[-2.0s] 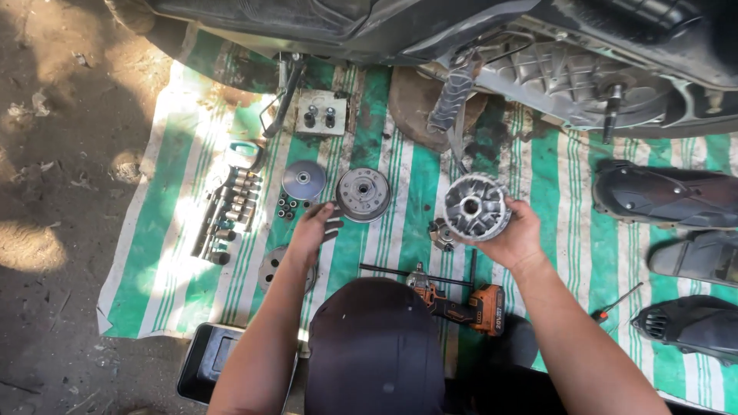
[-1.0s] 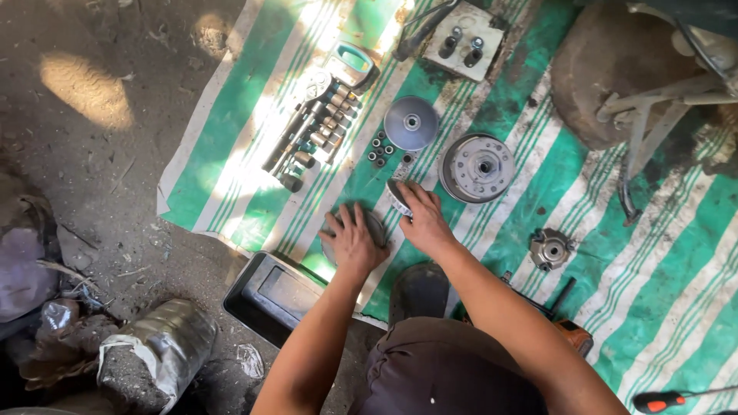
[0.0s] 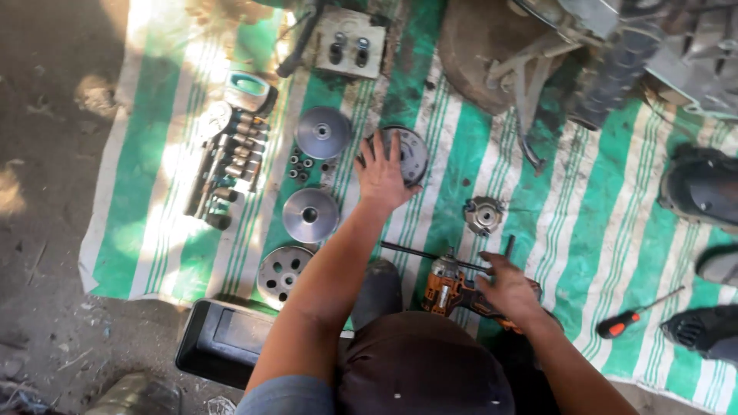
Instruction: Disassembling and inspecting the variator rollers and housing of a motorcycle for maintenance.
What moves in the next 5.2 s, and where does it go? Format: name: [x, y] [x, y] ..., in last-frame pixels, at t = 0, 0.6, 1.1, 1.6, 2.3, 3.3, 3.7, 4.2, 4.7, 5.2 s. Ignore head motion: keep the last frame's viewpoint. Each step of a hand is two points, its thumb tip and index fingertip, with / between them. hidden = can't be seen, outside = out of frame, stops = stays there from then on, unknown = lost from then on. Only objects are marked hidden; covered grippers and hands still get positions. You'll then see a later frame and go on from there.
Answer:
metal variator ramp plate: [484, 216] [470, 214] [467, 213] [543, 203] [676, 240] [683, 228] [689, 232] [678, 232] [659, 222] [595, 274]
left hand: [417, 191]/[393, 132] [431, 251]/[432, 220] [472, 225]/[461, 200] [521, 251]/[492, 212] [682, 245]/[657, 206] [688, 242]/[659, 207] [696, 257]/[660, 216] [704, 252]/[648, 214] [659, 212]/[642, 179] [678, 258]/[623, 232]
right hand: [479, 280]/[481, 254] [471, 237]/[486, 205] [468, 237]/[473, 197] [546, 244]/[568, 178] [674, 325]/outside outside outside outside outside [691, 294]/[669, 271]

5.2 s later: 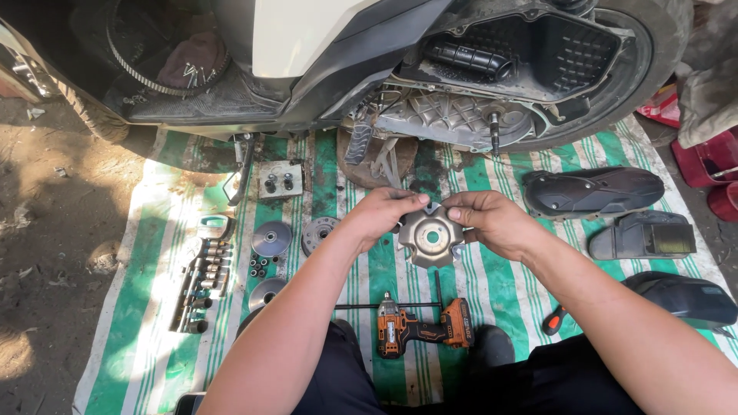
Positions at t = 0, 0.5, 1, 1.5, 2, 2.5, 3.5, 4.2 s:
metal variator ramp plate: [431, 236] [431, 247] [441, 187] [456, 162] [456, 173] [450, 176] [446, 216] [462, 232]
left hand: [428, 196]/[422, 202] [415, 183]/[415, 201] [378, 169]/[389, 183] [436, 188]/[430, 190] [414, 182]/[413, 182] [432, 189]/[429, 191] [224, 267]/[230, 267] [250, 279]/[248, 278]
right hand: [449, 213]/[441, 209] [448, 222]/[442, 222] [464, 195]/[468, 183] [475, 186]/[486, 175] [480, 189]/[485, 177] [476, 197]/[481, 183] [494, 213]/[493, 200] [503, 236]/[501, 233]

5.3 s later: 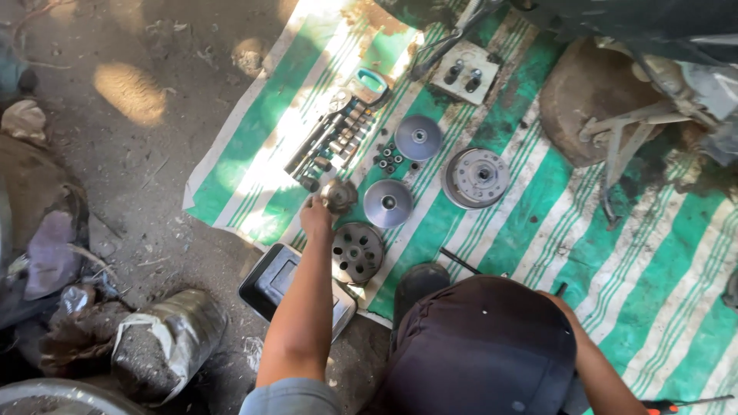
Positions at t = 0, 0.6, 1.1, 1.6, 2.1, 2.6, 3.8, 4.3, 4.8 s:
metal variator ramp plate: [338, 195] [421, 212] stops
left hand: [319, 196]/[315, 197] [597, 212]/[582, 184] [686, 232]/[669, 197] outside/[731, 187] [735, 230]/[691, 203] [685, 212]/[646, 185] [666, 179]/[645, 166] [640, 198]/[629, 162] [653, 219]/[632, 188]
right hand: [526, 300]/[519, 290] [671, 278]/[661, 269] outside outside outside outside outside outside [614, 308]/[601, 279]

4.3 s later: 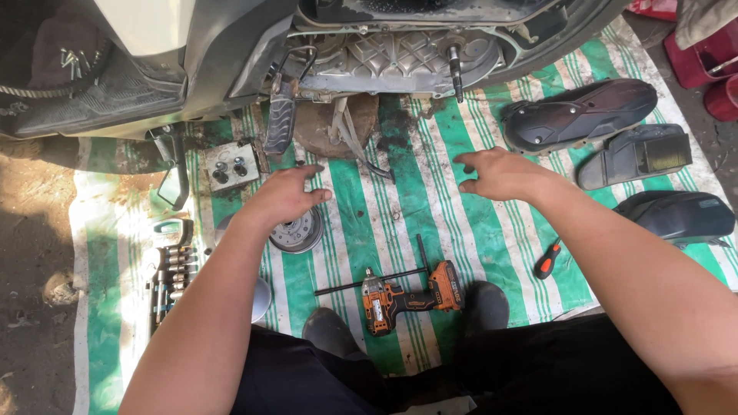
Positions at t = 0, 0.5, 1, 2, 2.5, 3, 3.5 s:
black T-handle wrench: [383, 279] [383, 279] [385, 274] [382, 253] [442, 218] [478, 226] [391, 248]
left hand: [327, 191]/[318, 169] [340, 199]/[333, 182] [339, 207]/[335, 188] [337, 203]/[334, 189] [345, 202]/[341, 186] [430, 246]/[420, 240] [322, 237]/[310, 234]
right hand: [464, 188]/[463, 163] [432, 244]/[418, 229] [415, 271]/[413, 270] [407, 249]/[407, 248] [468, 213]/[461, 222] [532, 208]/[515, 212] [516, 200]/[498, 185]

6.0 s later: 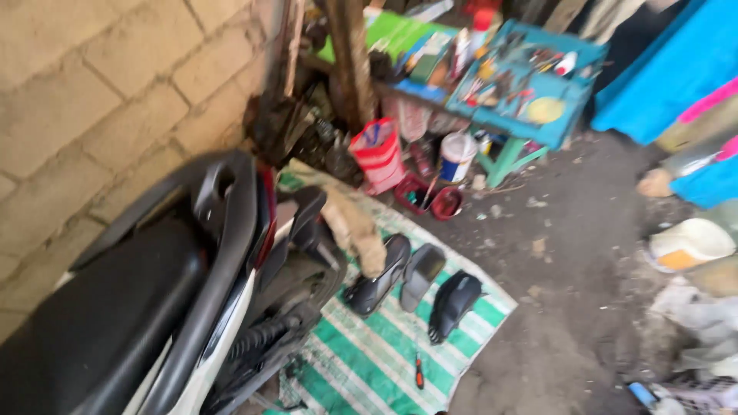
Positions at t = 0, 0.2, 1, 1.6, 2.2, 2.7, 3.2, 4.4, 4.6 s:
large black impact socket: hidden hidden hidden hidden outside outside outside [553, 262] [514, 290]

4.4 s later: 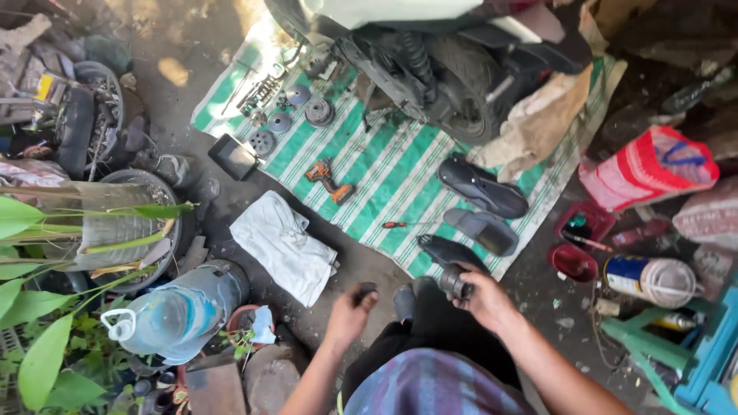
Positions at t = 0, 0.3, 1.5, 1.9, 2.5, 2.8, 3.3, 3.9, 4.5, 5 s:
large black impact socket: [454, 281] [426, 253] hidden hidden [332, 173] [331, 160] [334, 171] [320, 174] [312, 165] [312, 165]
orange cordless impact wrench: [329, 182] [329, 182] [329, 182] [329, 182] [329, 182] [329, 182] [329, 182] [329, 182] [306, 199] [329, 205]
left hand: [374, 296]/[373, 291] [392, 271]/[393, 258] [249, 125]/[255, 132] [279, 146]/[286, 151] [294, 167]/[300, 162] [284, 141]/[295, 137] [294, 138]/[288, 117] [300, 139]/[300, 115] [301, 151]/[295, 131] [296, 146]/[289, 128]
right hand: [465, 276]/[452, 261] [438, 248]/[432, 242] unknown

